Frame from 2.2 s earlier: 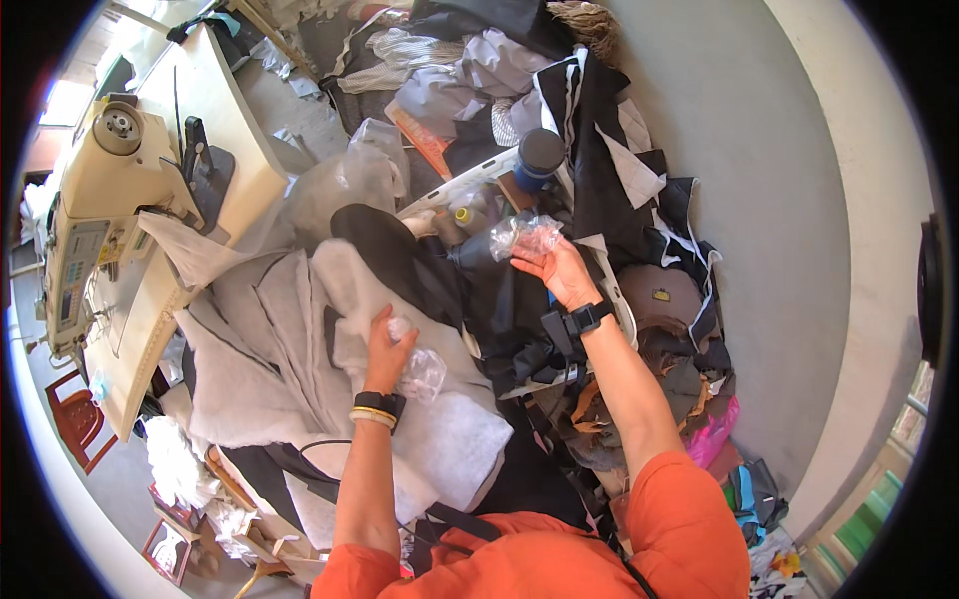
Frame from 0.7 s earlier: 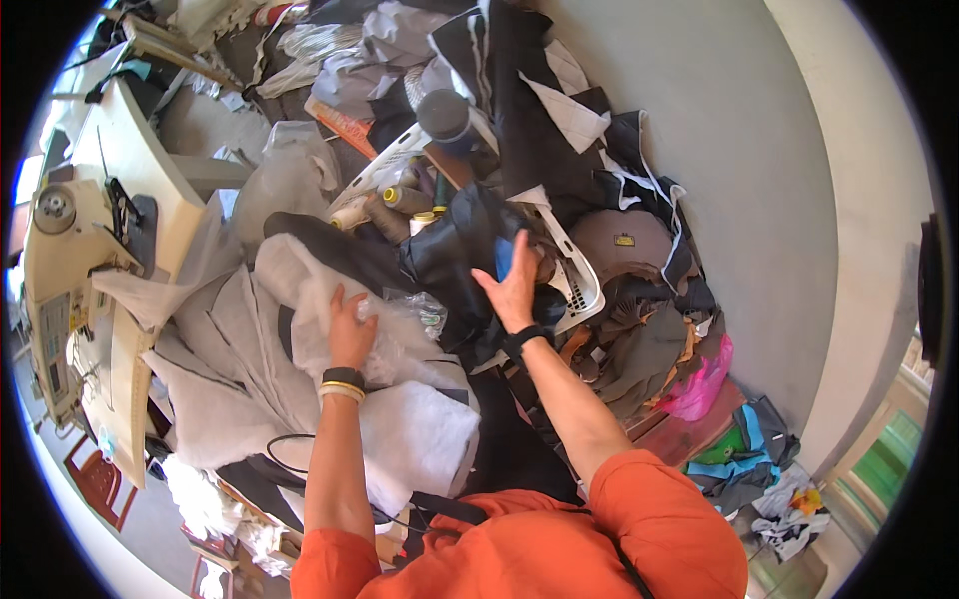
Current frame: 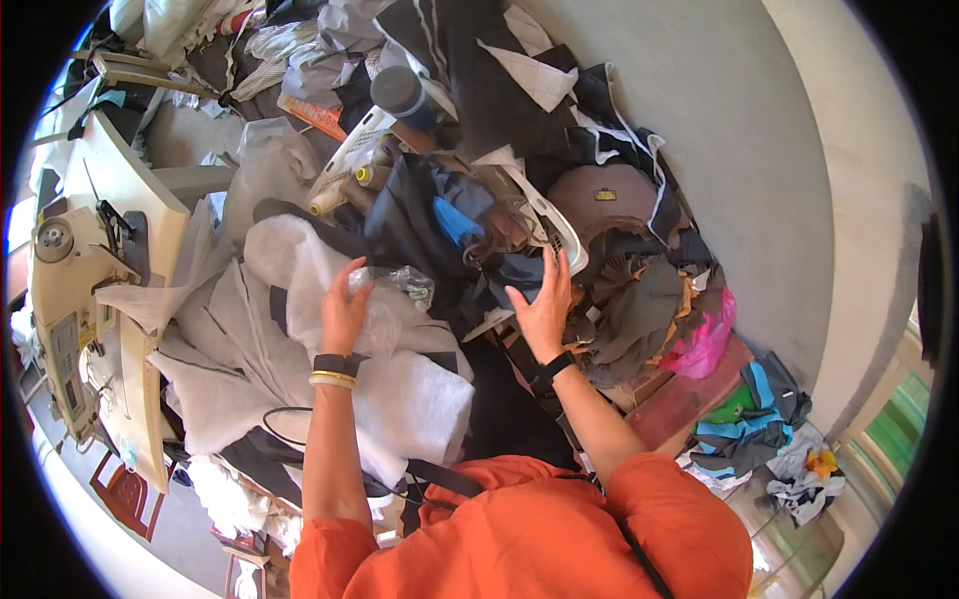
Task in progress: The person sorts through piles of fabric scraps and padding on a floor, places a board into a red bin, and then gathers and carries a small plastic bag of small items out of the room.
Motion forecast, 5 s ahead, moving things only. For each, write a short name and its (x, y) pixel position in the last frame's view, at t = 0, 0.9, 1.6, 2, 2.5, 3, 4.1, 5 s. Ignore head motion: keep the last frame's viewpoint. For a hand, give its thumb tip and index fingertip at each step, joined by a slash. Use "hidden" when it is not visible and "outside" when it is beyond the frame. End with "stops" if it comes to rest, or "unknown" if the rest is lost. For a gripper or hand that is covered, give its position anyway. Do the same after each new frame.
small crumpled clear plastic bag: (375, 304) (416, 304) (366, 340) (366, 335) (361, 339) (366, 337) (367, 344) hidden
black fabric piece: (427, 225) (439, 237) (426, 226) (459, 213) (446, 212) stops
white padding with black fabric: (304, 273) (304, 273) (302, 300) (300, 298) (289, 299) (290, 298) (288, 306) (301, 288)
left hand: (365, 283)/(361, 257) (414, 302)/(409, 287) (361, 325)/(352, 318) (363, 326)/(354, 320) (355, 310)/(346, 301) (360, 317)/(351, 307) (359, 321)/(350, 310) (424, 318)/(386, 272)
right hand: (514, 283)/(551, 244) (493, 244)/(504, 220) (397, 244)/(427, 197) (490, 211)/(495, 184) (442, 253)/(446, 204) (437, 280)/(421, 274) (439, 274)/(441, 270) (449, 253)/(440, 252)

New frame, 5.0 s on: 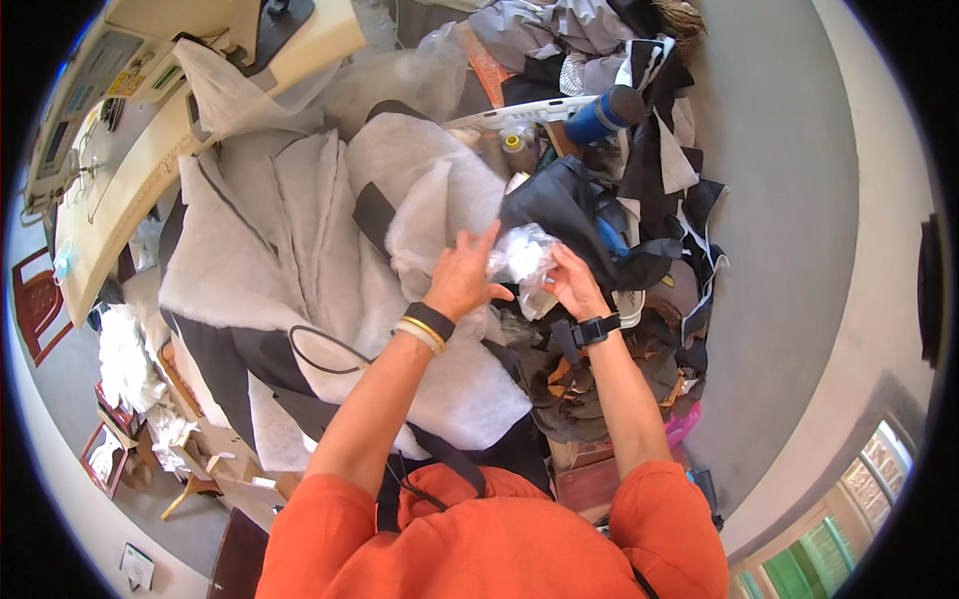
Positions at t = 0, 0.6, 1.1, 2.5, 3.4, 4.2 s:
clear plastic bag with green logo and label: (524, 258) (476, 255) (506, 300) (239, 539) (260, 567) (248, 561)
left hand: (506, 287)/(498, 226) (436, 234)/(448, 227) (469, 304)/(488, 267) (241, 547)/(234, 531) (265, 572)/(257, 561) (256, 573)/(250, 561)
right hand: (556, 244)/(543, 239) (578, 246)/(575, 239) (535, 334)/(524, 290) (230, 538)/(231, 532) (240, 566)/(246, 562) (234, 557)/(234, 549)

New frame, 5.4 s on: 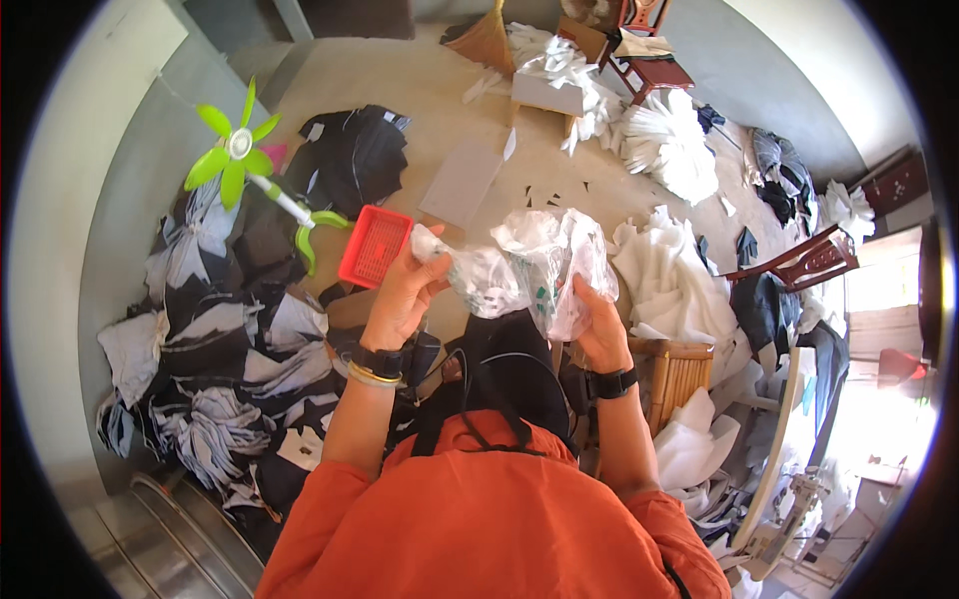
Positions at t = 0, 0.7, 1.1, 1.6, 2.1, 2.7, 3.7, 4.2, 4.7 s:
clear plastic bag with green logo and label: (532, 270) (582, 74) (563, 20) outside outside outside outside outside (198, 3)
left hand: (444, 255)/(438, 225) (523, 55)/(517, 51) (566, 16)/(543, 10) outside outside outside outside outside (190, 5)/(188, 10)
right hand: (580, 276)/(569, 262) (615, 82)/(605, 81) (572, 18)/(564, 19) outside outside outside outside outside outside/(195, 3)

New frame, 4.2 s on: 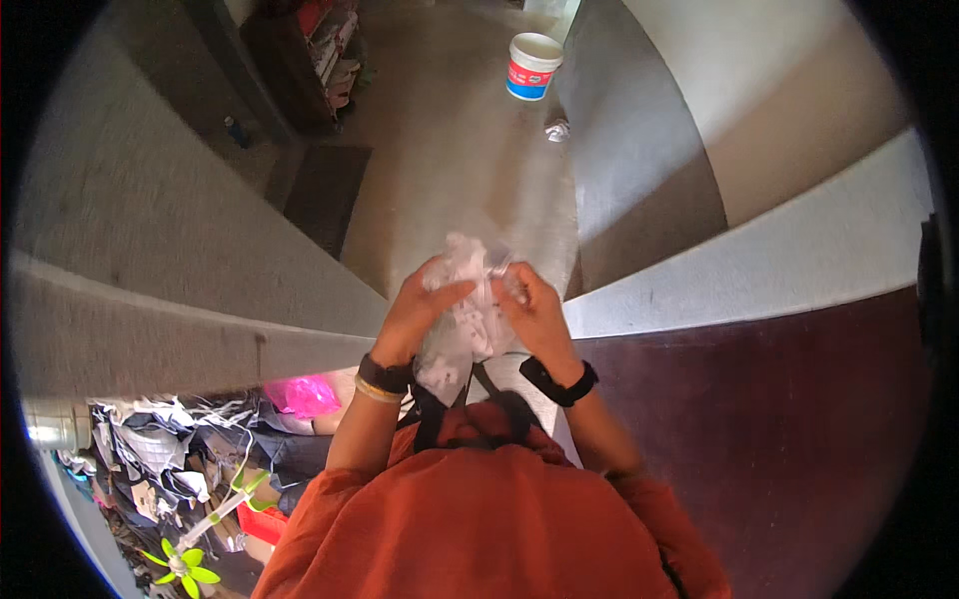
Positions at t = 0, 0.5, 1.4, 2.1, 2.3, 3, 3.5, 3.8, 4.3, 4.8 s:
clear plastic bag with green logo and label: (465, 311) (421, 213) outside outside outside outside outside outside outside outside
left hand: (471, 277)/(463, 251) (417, 173)/(418, 162) outside outside outside outside outside outside outside outside
right hand: (488, 284)/(496, 270) (454, 176)/(446, 175) outside outside outside outside outside outside outside outside

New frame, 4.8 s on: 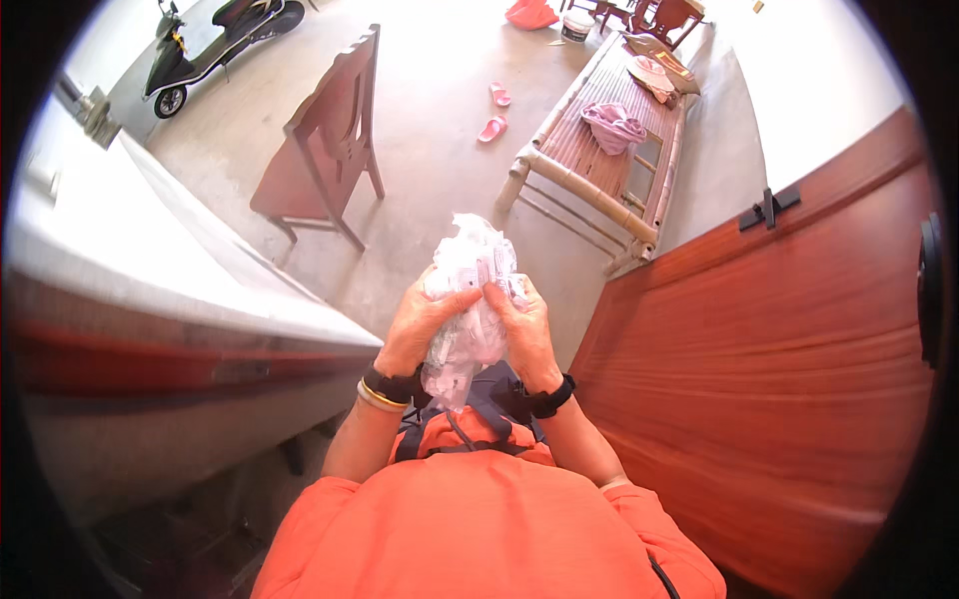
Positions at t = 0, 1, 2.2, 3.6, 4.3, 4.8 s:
clear plastic bag with green logo and label: (469, 299) outside outside outside stops
left hand: (474, 286)/(475, 263) outside outside outside outside outside
right hand: (495, 280)/(493, 274) outside outside outside outside outside

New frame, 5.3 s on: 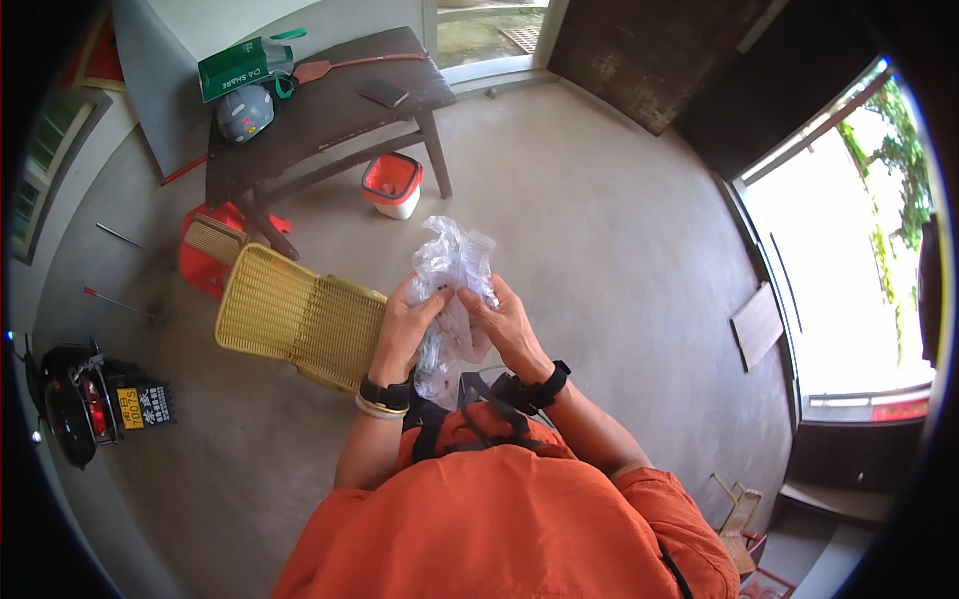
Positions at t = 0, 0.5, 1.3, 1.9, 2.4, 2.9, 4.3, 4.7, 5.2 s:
clear plastic bag with green logo and label: (453, 292) (489, 64) (499, 2) outside outside outside stops
smartphone in pink case: (384, 93) (384, 93) (384, 93) (384, 93) (379, 81) (381, 68) (391, 50) stops
left hand: (448, 288)/(446, 271) (473, 44)/(483, 54) outside/(486, 3) outside (407, 38)/(392, 41) (398, 35)/(377, 37) (406, 42)/(384, 38) stops
right hand: (466, 284)/(463, 281) (476, 73)/(491, 71) outside/(500, 2) outside outside outside/(427, 2) outside/(430, 3) unknown

